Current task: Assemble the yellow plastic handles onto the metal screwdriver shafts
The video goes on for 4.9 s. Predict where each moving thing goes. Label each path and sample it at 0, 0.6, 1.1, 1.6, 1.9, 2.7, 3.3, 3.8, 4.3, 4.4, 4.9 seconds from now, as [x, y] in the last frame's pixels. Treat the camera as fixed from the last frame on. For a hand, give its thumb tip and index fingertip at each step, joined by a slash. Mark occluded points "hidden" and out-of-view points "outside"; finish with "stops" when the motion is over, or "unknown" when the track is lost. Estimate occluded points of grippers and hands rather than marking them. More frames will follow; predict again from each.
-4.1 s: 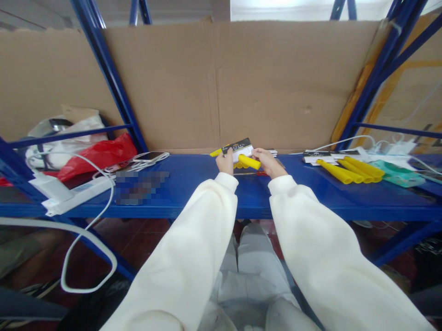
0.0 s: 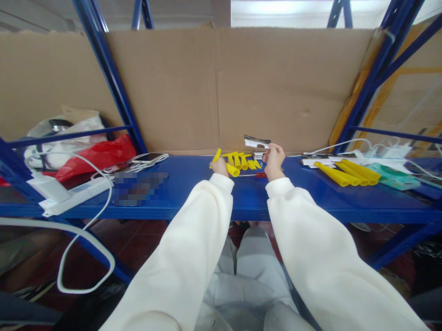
yellow T-shaped plastic handle: [229, 166] [230, 168] [234, 170] [234, 169] [234, 169] [219, 171] [219, 173] [220, 177] stops
red-handled screwdriver: [258, 176] [258, 176] [258, 176] [258, 176] [258, 176] [258, 175] [262, 165] stops
left hand: [224, 156]/[219, 154] [227, 155]/[223, 153] [232, 158]/[228, 153] [231, 159]/[230, 153] [232, 159]/[229, 153] [222, 161]/[225, 159] [221, 159]/[224, 161] [225, 165]/[225, 167] stops
right hand: [267, 142]/[271, 145] [271, 144]/[273, 143] [269, 148]/[268, 146] [266, 150]/[265, 151] [260, 155]/[262, 156] [258, 178]/[259, 176] [262, 168]/[263, 165] [265, 167]/[266, 164] stops

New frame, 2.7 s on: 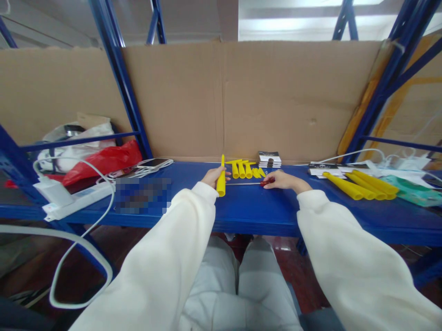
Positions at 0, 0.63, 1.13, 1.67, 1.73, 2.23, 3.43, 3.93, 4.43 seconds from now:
red-handled screwdriver: [262, 184] [267, 174] [269, 172] [269, 173] [269, 173] [269, 173] [269, 175] stops
left hand: [226, 169]/[228, 167] [225, 167]/[227, 169] [229, 173]/[229, 175] [228, 174]/[230, 176] stops
right hand: [262, 188]/[263, 186] [267, 177]/[268, 174] [270, 176]/[271, 173] stops

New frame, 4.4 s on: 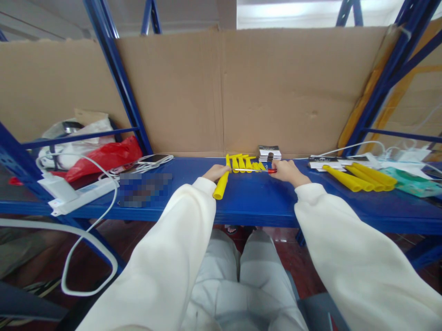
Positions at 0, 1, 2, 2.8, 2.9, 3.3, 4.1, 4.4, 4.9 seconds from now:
right hand: [271, 171]/[271, 169] [272, 173]/[272, 171] [272, 174]/[271, 173] [271, 175]/[271, 173] [272, 175]/[271, 174] [272, 175]/[272, 175] [274, 176]/[272, 173] [275, 175]/[272, 174] [271, 179]/[268, 178]

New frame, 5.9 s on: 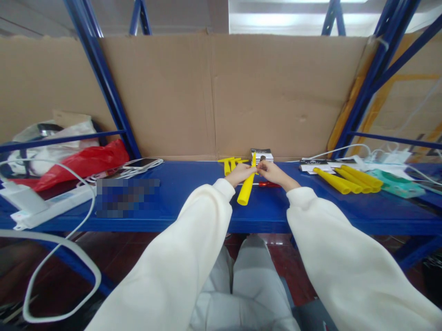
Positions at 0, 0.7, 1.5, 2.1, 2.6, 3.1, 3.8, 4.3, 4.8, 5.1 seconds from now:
yellow T-shaped plastic handle: [248, 184] [249, 182] [250, 172] [212, 175] [212, 175] [213, 178] [211, 180] [215, 181] stops
red-handled screwdriver: [262, 184] [262, 184] [262, 184] [262, 184] [262, 184] [262, 184] [257, 182] [261, 169] stops
left hand: [257, 171]/[255, 174] [256, 168]/[256, 172] [253, 159]/[259, 162] [212, 162]/[216, 162] [212, 163]/[216, 162] [214, 168]/[212, 163] [214, 170]/[211, 162] [221, 169]/[219, 159] stops
right hand: [256, 170]/[255, 170] [267, 167]/[263, 167] [272, 169]/[272, 168] [271, 162]/[271, 161] [265, 171]/[260, 172] [262, 171]/[260, 173] [256, 185]/[258, 183] [261, 171]/[262, 169] stops

